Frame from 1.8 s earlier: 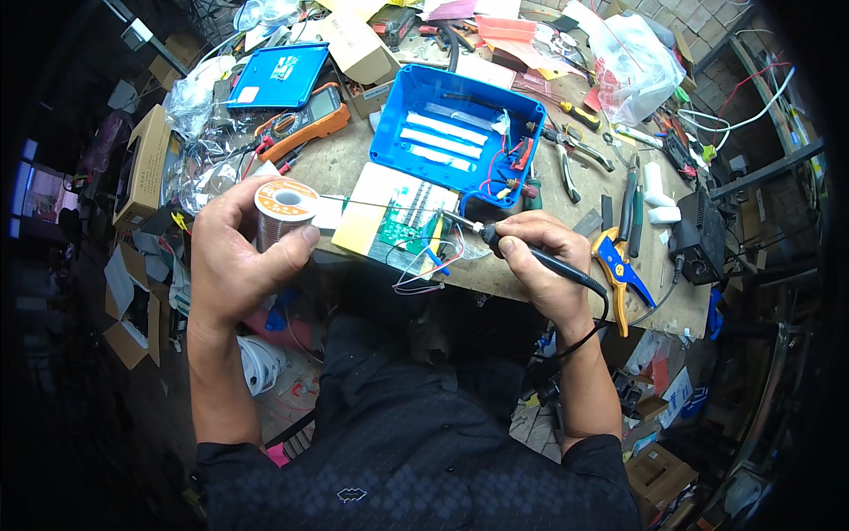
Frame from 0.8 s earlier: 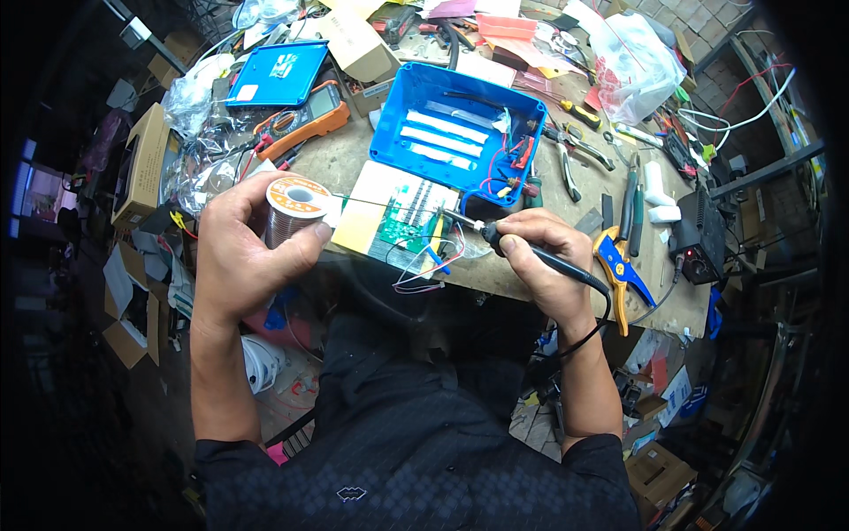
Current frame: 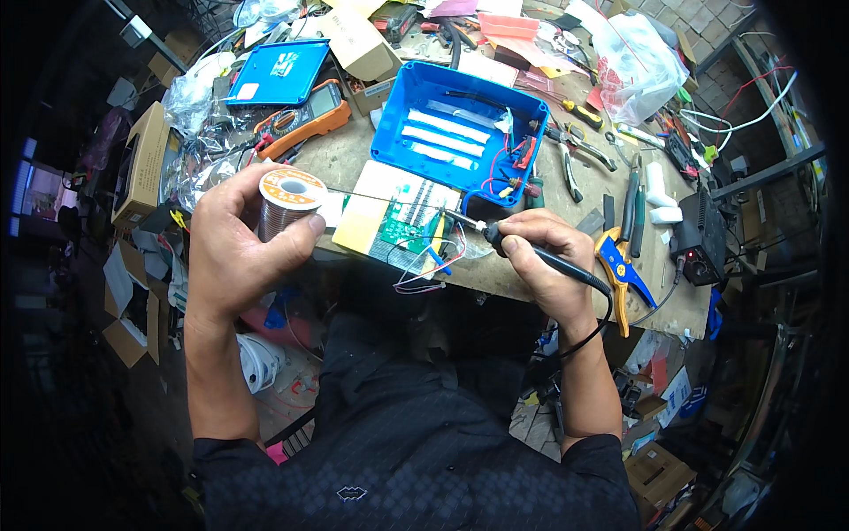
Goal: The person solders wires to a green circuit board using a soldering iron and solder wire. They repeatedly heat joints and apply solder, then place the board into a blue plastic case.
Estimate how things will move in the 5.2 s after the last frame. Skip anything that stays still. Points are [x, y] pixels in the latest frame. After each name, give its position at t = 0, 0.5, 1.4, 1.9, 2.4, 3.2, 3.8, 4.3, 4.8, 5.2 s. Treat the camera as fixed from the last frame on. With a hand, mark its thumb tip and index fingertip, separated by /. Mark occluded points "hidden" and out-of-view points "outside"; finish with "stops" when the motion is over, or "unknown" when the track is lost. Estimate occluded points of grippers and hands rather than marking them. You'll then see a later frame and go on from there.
solder wire spool with orange label: [291, 203] [291, 203] [294, 204] [293, 203] [292, 203] [298, 205] [301, 205] [299, 207] [229, 210] [266, 213]

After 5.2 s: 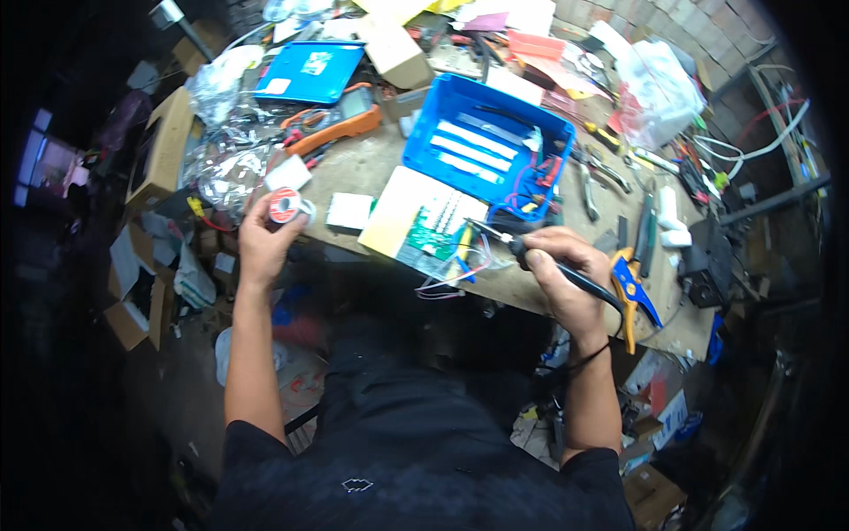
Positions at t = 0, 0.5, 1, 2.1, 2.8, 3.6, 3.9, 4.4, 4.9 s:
left hand: [303, 218]/[289, 192] [341, 233]/[342, 217] [444, 268]/[459, 248] [455, 264]/[461, 250] stops
right hand: [531, 258]/[527, 245] [532, 258]/[526, 245] [529, 258]/[524, 246] [526, 257]/[521, 245] [518, 273]/[524, 250] [519, 278]/[517, 256] [530, 264]/[527, 245] [532, 260]/[533, 238] [521, 278]/[519, 252]

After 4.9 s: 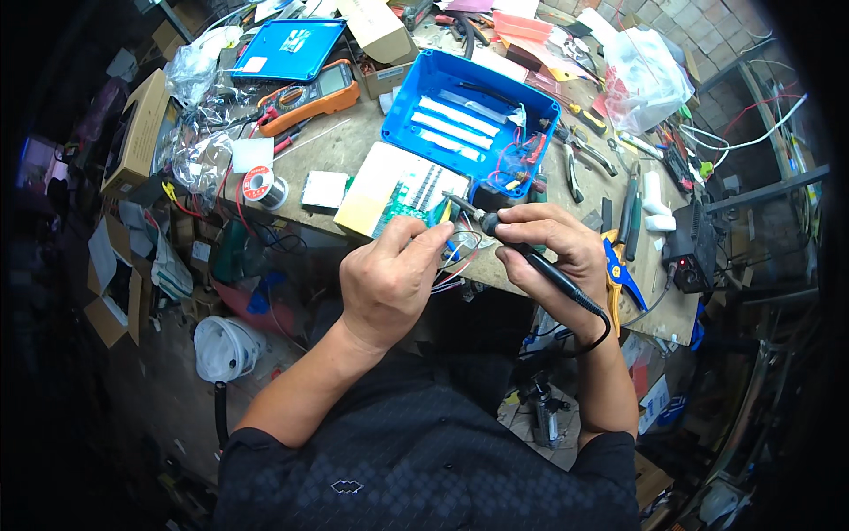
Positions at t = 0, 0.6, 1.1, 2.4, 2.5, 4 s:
short blue wire: [451, 252] [451, 252] [451, 252] [438, 227] [441, 226] [446, 222]
left hand: [436, 243]/[446, 226] [437, 244]/[445, 226] [438, 244]/[445, 228] [447, 237]/[425, 233] [451, 238]/[429, 236] [458, 248]/[447, 240]

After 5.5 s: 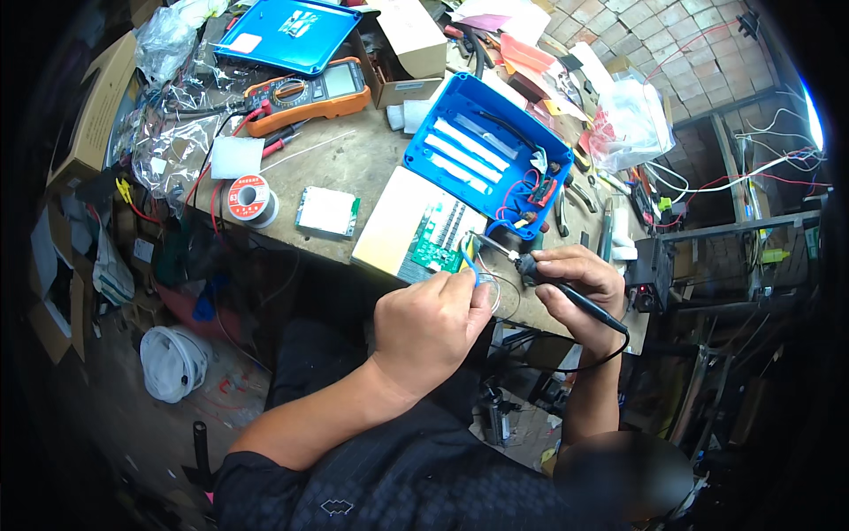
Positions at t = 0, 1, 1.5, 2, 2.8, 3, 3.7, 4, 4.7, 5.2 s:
black soldering iron: [553, 283] [551, 261] [552, 227] [554, 237] [551, 247] [554, 260] [569, 294] [567, 300] [595, 341] [515, 287]
short blue wire: [471, 264] [458, 266] [457, 265] [456, 266] [455, 266] [454, 268] [439, 256] [442, 246] [439, 240] [426, 239]
left hand: [479, 291]/[469, 283] [472, 282]/[450, 276] [462, 278]/[447, 271] [464, 279]/[448, 273] [462, 279]/[448, 270] [465, 280]/[446, 274] [444, 263]/[428, 278] [440, 257]/[424, 267] [437, 250]/[422, 265] [419, 251]/[407, 262]
right hand: [541, 293]/[541, 269] [538, 269]/[530, 251] [546, 228]/[529, 217] [543, 241]/[531, 227] [540, 250]/[528, 234] [542, 263]/[533, 246] [568, 294]/[561, 273] [568, 299]/[563, 278] [598, 343]/[595, 313] [502, 278]/[497, 259]

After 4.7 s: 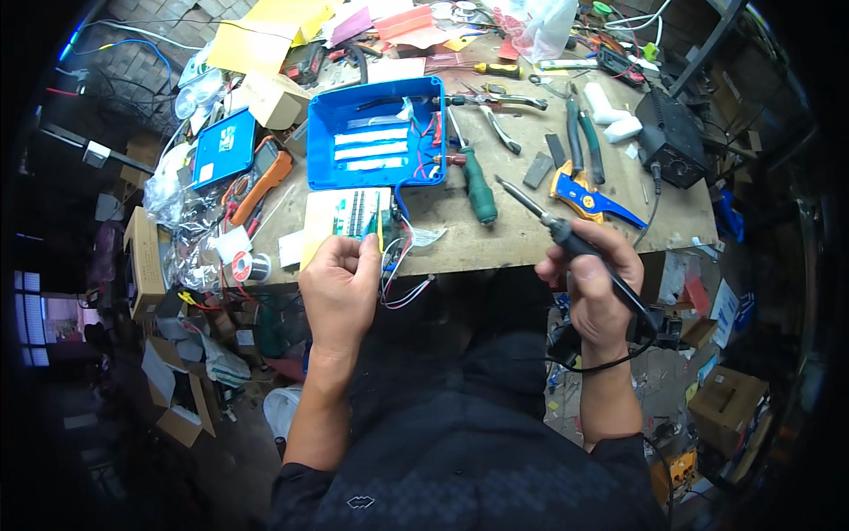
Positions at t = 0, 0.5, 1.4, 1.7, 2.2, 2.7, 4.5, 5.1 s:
black soldering iron: [580, 254] [459, 236] [459, 231] [460, 229] [459, 225] [460, 226] [469, 229] [435, 236]
short blue wire: [370, 230] [361, 235] [371, 235] [372, 234] [372, 233] hidden [379, 231] [346, 241]
right hand: [580, 255]/[567, 219] [427, 234]/[423, 219] [430, 233]/[423, 219] [430, 231]/[422, 218] [429, 228]/[419, 217] [430, 231]/[420, 218] [430, 234]/[417, 217] [411, 238]/[401, 221]

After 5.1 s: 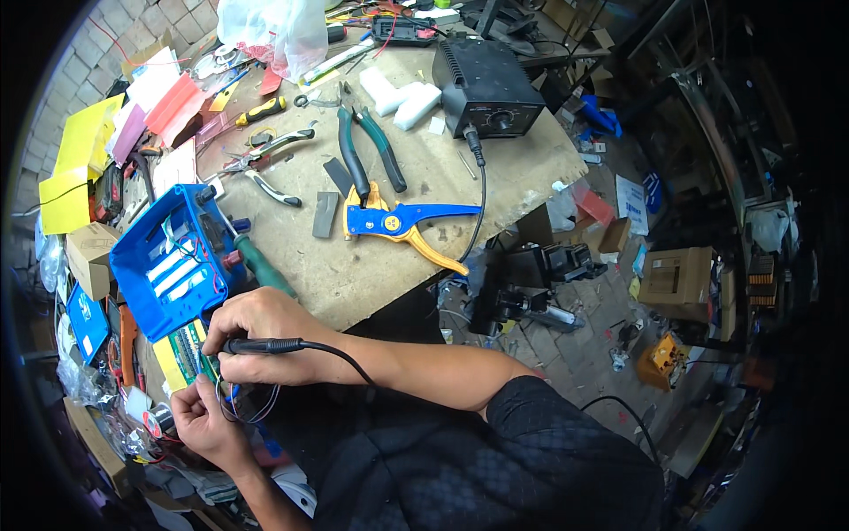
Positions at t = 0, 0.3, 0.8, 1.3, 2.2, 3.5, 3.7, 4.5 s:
black soldering iron: [252, 346] [252, 347] [256, 346] [264, 334] [264, 331] [514, 114] [591, 182] [444, 332]
short blue wire: [204, 368] [205, 367] [206, 370] [212, 357] [211, 356] [208, 360] [214, 355] [232, 361]
left hand: [197, 379]/[204, 391] [195, 377]/[203, 391] [204, 380]/[209, 390] [215, 370]/[220, 385] [215, 369]/[220, 385] [207, 370]/[213, 380] [220, 369]/[220, 375] [192, 390]/[164, 379]
right hand: [229, 366]/[220, 348] [230, 367]/[220, 350] [232, 366]/[218, 346] [240, 356]/[227, 341] [244, 348]/[228, 334] [503, 129]/[528, 116] [575, 144]/[581, 135] [393, 314]/[400, 290]

